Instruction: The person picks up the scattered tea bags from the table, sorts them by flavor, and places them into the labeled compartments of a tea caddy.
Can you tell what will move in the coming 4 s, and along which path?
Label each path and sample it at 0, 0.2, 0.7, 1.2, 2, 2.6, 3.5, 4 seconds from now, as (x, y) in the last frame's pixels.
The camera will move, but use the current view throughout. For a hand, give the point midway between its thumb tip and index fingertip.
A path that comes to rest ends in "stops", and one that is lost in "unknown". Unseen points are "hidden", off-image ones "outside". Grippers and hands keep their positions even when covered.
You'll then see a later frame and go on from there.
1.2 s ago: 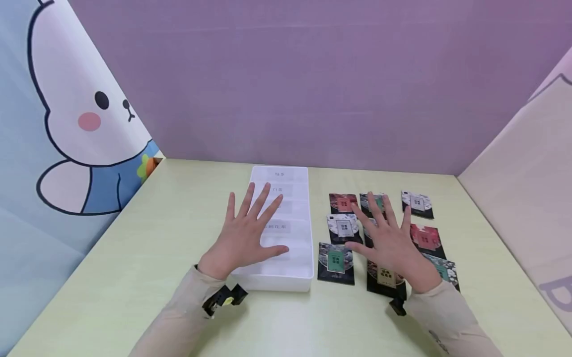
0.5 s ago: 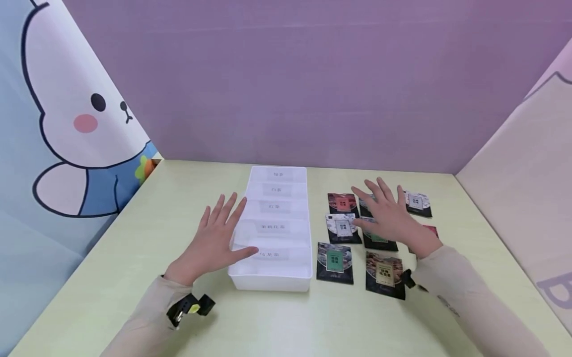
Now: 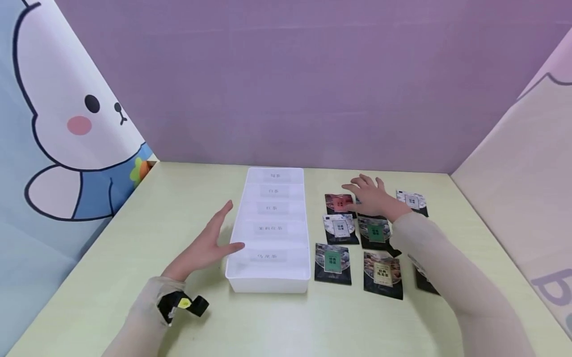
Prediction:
red and black tea bag: (340, 204) (340, 204) (340, 203) (338, 203) (337, 198) (335, 187) (323, 180) (306, 183)
right hand: (344, 197) (341, 198) (339, 201) (338, 199) (342, 187) (344, 176) (335, 169) (319, 172)

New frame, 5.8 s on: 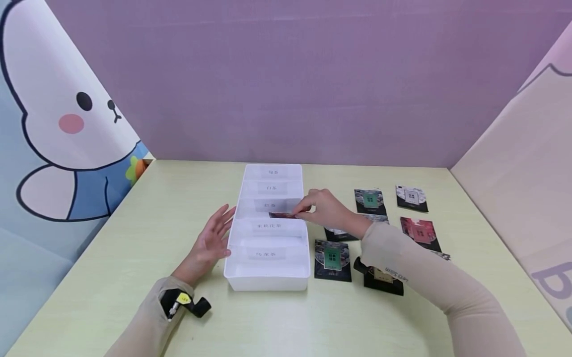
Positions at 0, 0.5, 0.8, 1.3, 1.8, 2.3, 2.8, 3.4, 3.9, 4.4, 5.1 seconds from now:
green and black tea bag: (370, 201) (370, 201) (370, 201) (370, 201) (370, 201) (370, 201) (370, 202) (371, 201) (371, 199) (367, 192) (360, 189)
right hand: (292, 217) (295, 217) (299, 213) (319, 203) (341, 192) (363, 188) (370, 190) (371, 192) (372, 191) (373, 183) (370, 178)

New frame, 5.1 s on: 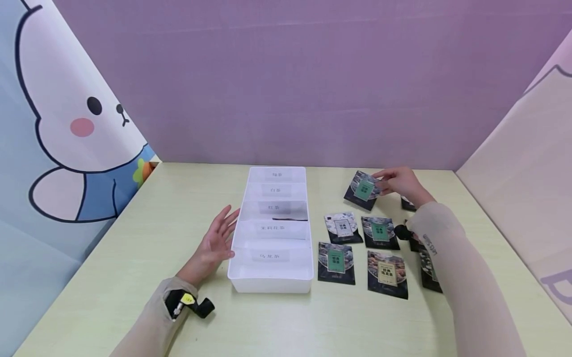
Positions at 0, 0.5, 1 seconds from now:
green and black tea bag: (363, 190) (351, 183) (334, 171)
right hand: (374, 180) (363, 174) (345, 161)

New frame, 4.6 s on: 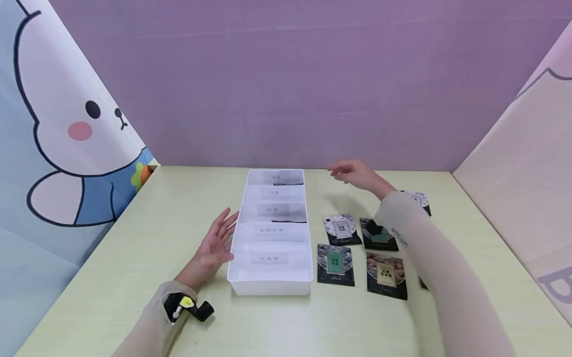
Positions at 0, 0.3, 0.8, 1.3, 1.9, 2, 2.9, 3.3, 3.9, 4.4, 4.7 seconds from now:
white and black tea bag: (420, 201) (420, 201) (420, 201) (414, 201) (414, 202) (414, 202) (408, 200) (401, 196) (390, 189) (370, 187) (360, 189)
right hand: (330, 173) (355, 175) (394, 181) (416, 190) (413, 199) (414, 199) (415, 193) (411, 190) (402, 181) (383, 179) (374, 180)

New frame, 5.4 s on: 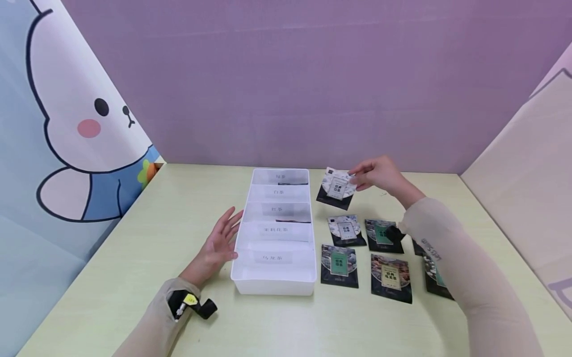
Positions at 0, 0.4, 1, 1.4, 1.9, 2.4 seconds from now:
white and black tea bag: (337, 188) (322, 182) (304, 177) (296, 182) (293, 195) (290, 203)
right hand: (349, 178) (334, 172) (317, 169) (309, 174) (303, 189) (298, 203)

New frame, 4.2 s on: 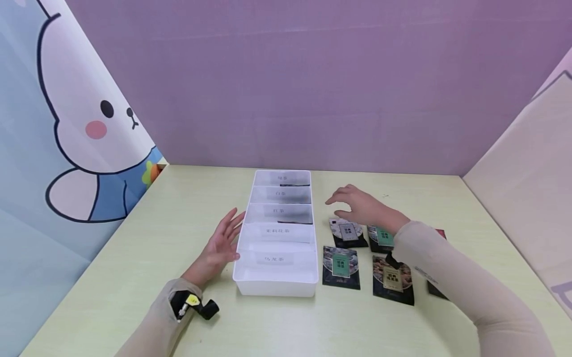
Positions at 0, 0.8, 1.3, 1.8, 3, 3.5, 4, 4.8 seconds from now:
white and black tea bag: (348, 232) (347, 231) (347, 230) (346, 225) (344, 206) (334, 193) (318, 183) (294, 178)
right hand: (329, 210) (345, 224) (347, 225) (347, 218) (353, 193) (343, 180) (328, 171) (302, 167)

